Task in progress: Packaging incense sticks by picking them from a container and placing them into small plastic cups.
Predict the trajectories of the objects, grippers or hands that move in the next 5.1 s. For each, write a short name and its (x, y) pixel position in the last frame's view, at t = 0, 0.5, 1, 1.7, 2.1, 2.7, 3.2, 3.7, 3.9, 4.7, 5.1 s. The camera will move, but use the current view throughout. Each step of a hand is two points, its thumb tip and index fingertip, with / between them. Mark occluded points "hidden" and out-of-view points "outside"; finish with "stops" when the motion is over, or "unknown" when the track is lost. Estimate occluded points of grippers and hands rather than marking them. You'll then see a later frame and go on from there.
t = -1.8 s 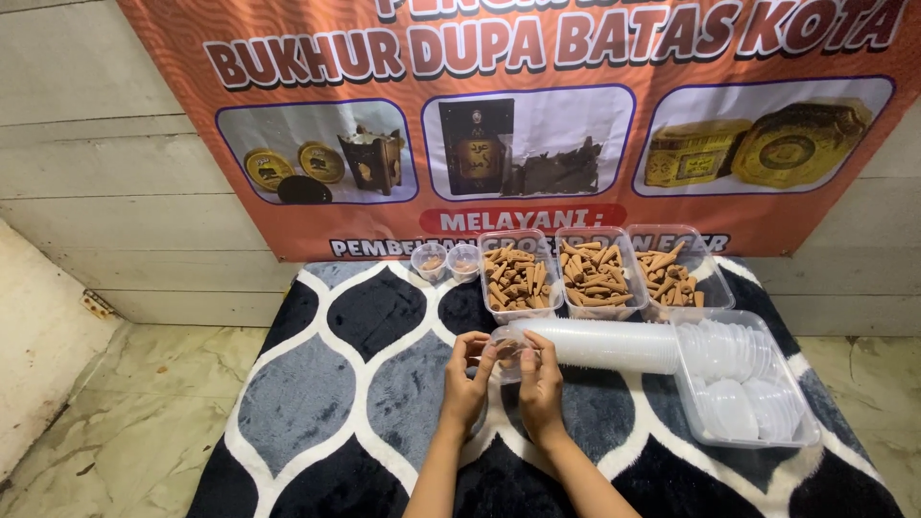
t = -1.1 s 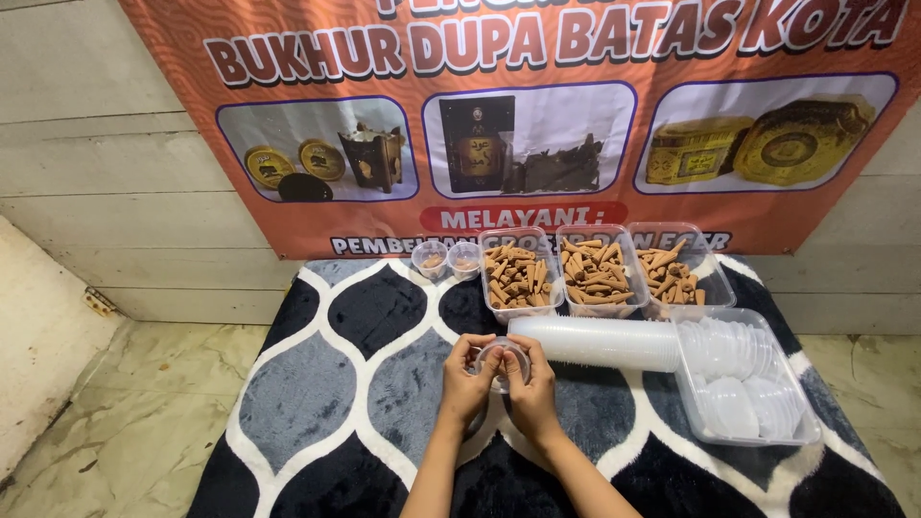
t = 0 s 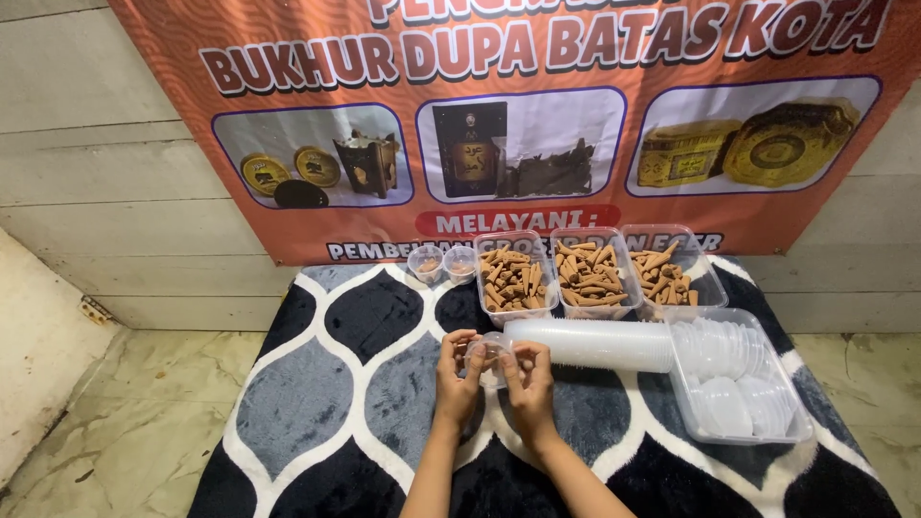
left hand: (482, 347)/(477, 335) (494, 353)/(485, 337) (495, 353)/(486, 343) (486, 350)/(487, 336) (481, 348)/(484, 334) (482, 347)/(488, 336) (489, 351)/(486, 329) (495, 356)/(497, 335) stops

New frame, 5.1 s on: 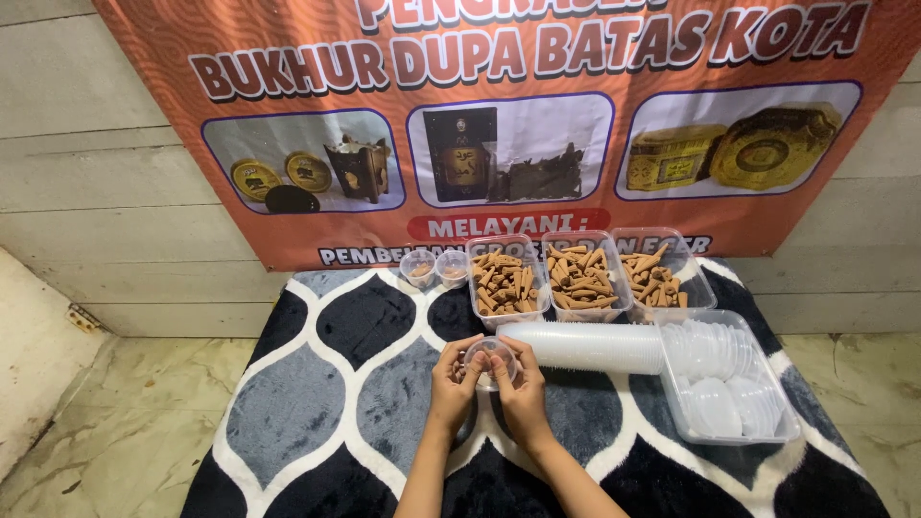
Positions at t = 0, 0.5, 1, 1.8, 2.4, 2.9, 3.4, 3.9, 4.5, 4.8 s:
right hand: (494, 359)/(497, 342) (503, 354)/(512, 336) (488, 362)/(490, 344) (511, 352)/(518, 335) (489, 360)/(492, 342) (490, 359)/(493, 342) (484, 366)/(491, 355) (486, 360)/(491, 343) (495, 356)/(498, 350) (488, 363)/(498, 336)

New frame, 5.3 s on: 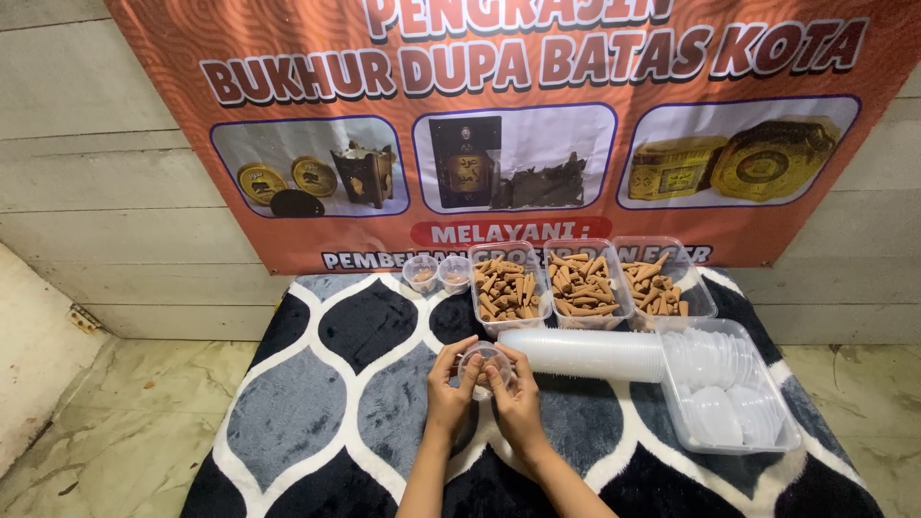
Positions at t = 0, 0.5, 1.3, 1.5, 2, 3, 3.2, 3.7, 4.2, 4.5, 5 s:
right hand: (488, 369)/(491, 349) (494, 366)/(503, 364) (492, 367)/(495, 355) (507, 361)/(511, 356) (491, 369)/(498, 348) (498, 363)/(507, 360) (492, 366)/(498, 345) (494, 365)/(493, 352) (503, 362)/(510, 360) (489, 367)/(499, 352) (496, 364)/(499, 349)

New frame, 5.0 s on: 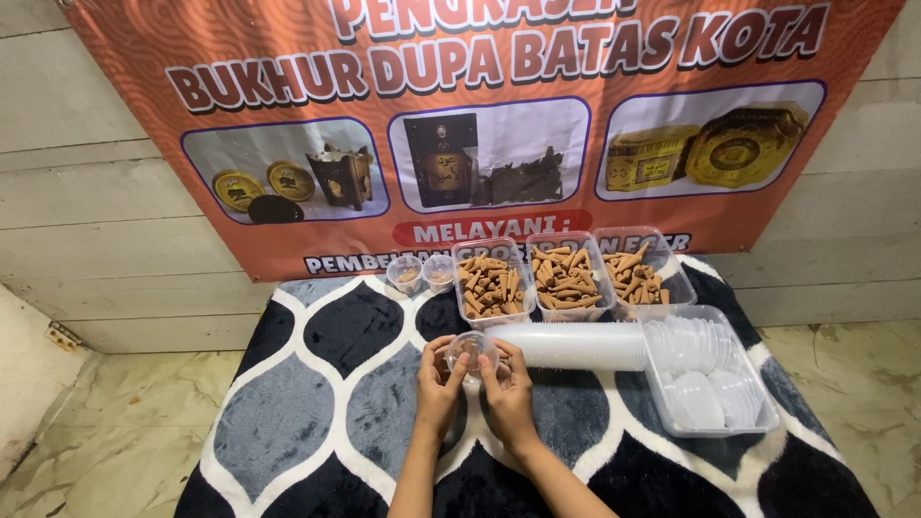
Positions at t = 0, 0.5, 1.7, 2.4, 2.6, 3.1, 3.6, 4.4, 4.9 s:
small clear lidded cup with incense cones: (471, 358) (466, 362) (459, 373) (484, 353) (480, 353) (472, 368) (482, 360) (445, 368) (384, 338)
left hand: (467, 357)/(456, 339) (458, 360)/(458, 338) (457, 358)/(460, 345) (471, 360)/(459, 338) (461, 355)/(464, 341) (455, 354)/(462, 345) (469, 357)/(467, 338) (441, 353)/(445, 350) (374, 350)/(366, 341)
right hand: (481, 360)/(484, 345) (476, 364)/(487, 359) (470, 369)/(480, 360) (501, 352)/(506, 350) (495, 355)/(504, 347) (465, 369)/(474, 346) (479, 359)/(494, 344) (447, 376)/(452, 350) (409, 385)/(400, 350)

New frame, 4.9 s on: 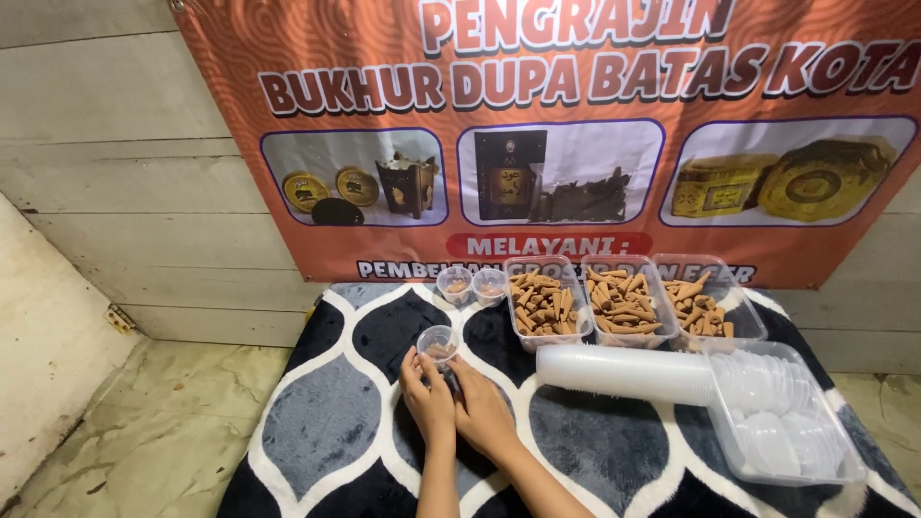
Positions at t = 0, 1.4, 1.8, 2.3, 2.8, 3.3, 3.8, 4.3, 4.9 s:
small clear lidded cup with incense cones: (437, 348) (412, 283) (422, 280) stops
left hand: (423, 359)/(414, 349) (400, 302)/(392, 290) (464, 323)/(467, 327) (562, 380)/(568, 347) (558, 387)/(559, 351) (541, 399)/(532, 354) (521, 400)/(505, 349) (527, 406)/(519, 358) (529, 406)/(518, 357)
right hand: (455, 398)/(448, 361) (430, 336)/(424, 317) (490, 409)/(466, 388) (568, 387)/(569, 355) (572, 390)/(571, 359) (575, 389)/(576, 359) (576, 389)/(576, 363) (551, 328)/(541, 317) (537, 322)/(536, 331)

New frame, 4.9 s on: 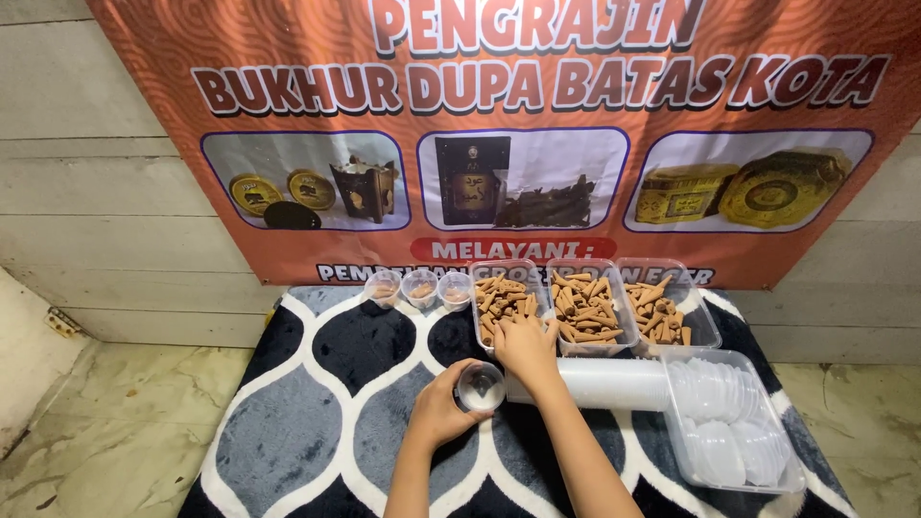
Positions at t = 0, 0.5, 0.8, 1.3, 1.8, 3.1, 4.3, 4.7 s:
left hand: (491, 415)/(481, 365) (490, 411)/(480, 363) (489, 403)/(478, 360) (477, 402)/(478, 359) (488, 409)/(478, 360) stops
right hand: (501, 328)/(500, 335) (498, 362)/(493, 358) (484, 375)/(485, 375) (479, 398)/(485, 394) (495, 344)/(496, 341) (477, 348)/(492, 325) (486, 382)/(482, 394) (502, 377)/(490, 383)

